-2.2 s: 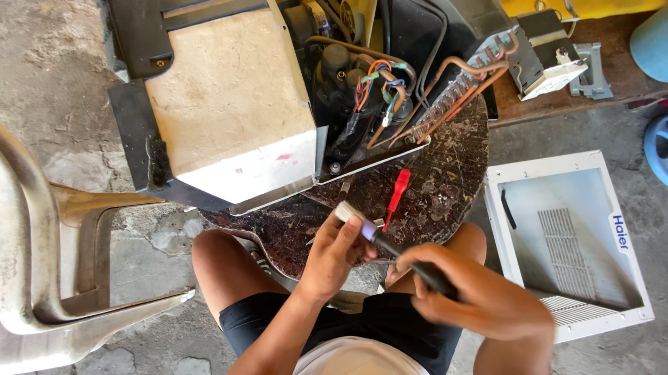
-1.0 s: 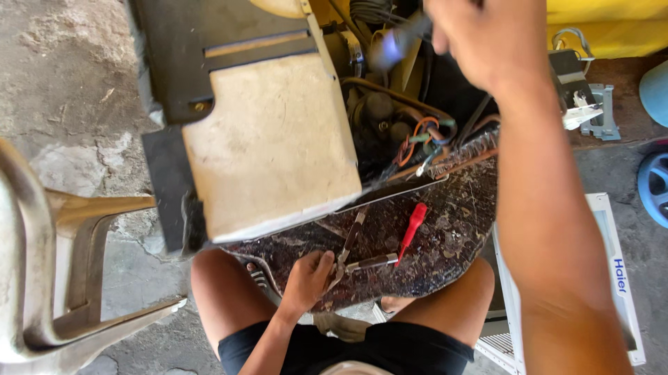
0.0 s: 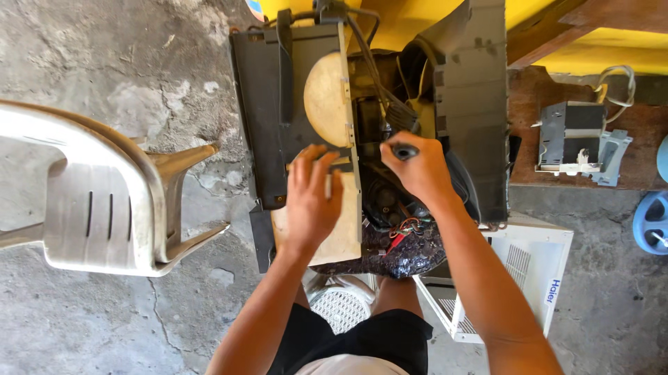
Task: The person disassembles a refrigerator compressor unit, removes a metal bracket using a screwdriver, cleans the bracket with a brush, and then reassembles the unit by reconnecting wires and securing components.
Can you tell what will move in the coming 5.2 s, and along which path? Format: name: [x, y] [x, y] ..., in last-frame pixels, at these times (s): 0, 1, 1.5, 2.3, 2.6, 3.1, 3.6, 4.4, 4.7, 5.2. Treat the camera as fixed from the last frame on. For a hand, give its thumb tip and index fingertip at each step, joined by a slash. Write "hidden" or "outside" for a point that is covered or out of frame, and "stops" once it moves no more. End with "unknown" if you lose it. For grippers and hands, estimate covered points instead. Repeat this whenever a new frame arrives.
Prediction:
black-handled paintbrush: [401, 150] [369, 119] [372, 133] [387, 156] [390, 162] [377, 168] [379, 159] [384, 145] [369, 131] [370, 130]
left hand: [337, 175]/[335, 157] [344, 164]/[336, 140] [345, 164]/[338, 139] [344, 163]/[337, 140] [346, 163]/[339, 140] [344, 161]/[337, 138] [343, 163]/[336, 140] [345, 166]/[338, 143] stops
right hand: [382, 147]/[388, 142] [359, 118]/[363, 112] [362, 128]/[364, 123] [378, 157]/[380, 152] [379, 156]/[384, 157] [367, 158]/[374, 153] [371, 164]/[379, 160] [372, 144]/[379, 135] [362, 128]/[369, 117] [365, 129]/[372, 122]

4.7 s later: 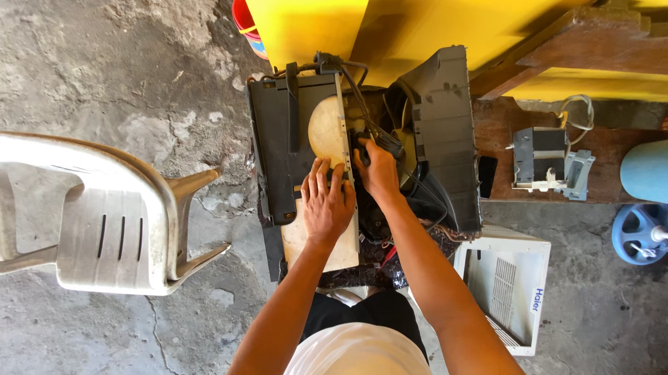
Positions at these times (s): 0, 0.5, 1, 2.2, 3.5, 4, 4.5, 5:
black-handled paintbrush: [362, 152] [363, 151] [377, 159] [423, 179] [362, 152] [417, 215] [401, 261] [379, 292]
left hand: [345, 183]/[339, 164] [346, 184]/[340, 163] [345, 182]/[339, 162] [344, 181]/[337, 162] [329, 256]/[330, 249] [253, 246]/[252, 238] [288, 249]/[286, 238] [277, 241]/[273, 247]
right hand: [356, 150]/[362, 140] [359, 150]/[364, 144] [369, 159]/[374, 160] [418, 174]/[419, 175] [362, 166]/[361, 153] [439, 219]/[429, 212] [449, 275]/[418, 265] [423, 303]/[394, 297]

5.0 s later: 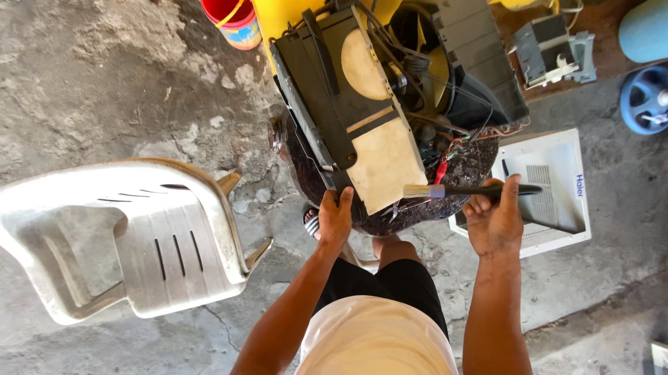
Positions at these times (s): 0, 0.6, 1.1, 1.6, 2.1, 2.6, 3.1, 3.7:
black-handled paintbrush: [472, 191] [471, 225] [396, 176] [367, 237] [389, 212] [415, 175] [412, 169] [417, 173]
left hand: [349, 189]/[344, 200] [338, 192]/[338, 193] [257, 78]/[253, 77] [240, 35]/[244, 40] [276, 40]/[274, 32] [366, 111]/[370, 99] [365, 116]/[369, 103] [365, 119]/[368, 106]
right hand: [522, 181]/[489, 189] [464, 191]/[464, 203] [380, 175]/[380, 182] [374, 204]/[368, 211] [374, 199]/[374, 204] [401, 161]/[412, 151] [398, 158]/[405, 145] [398, 160]/[406, 152]

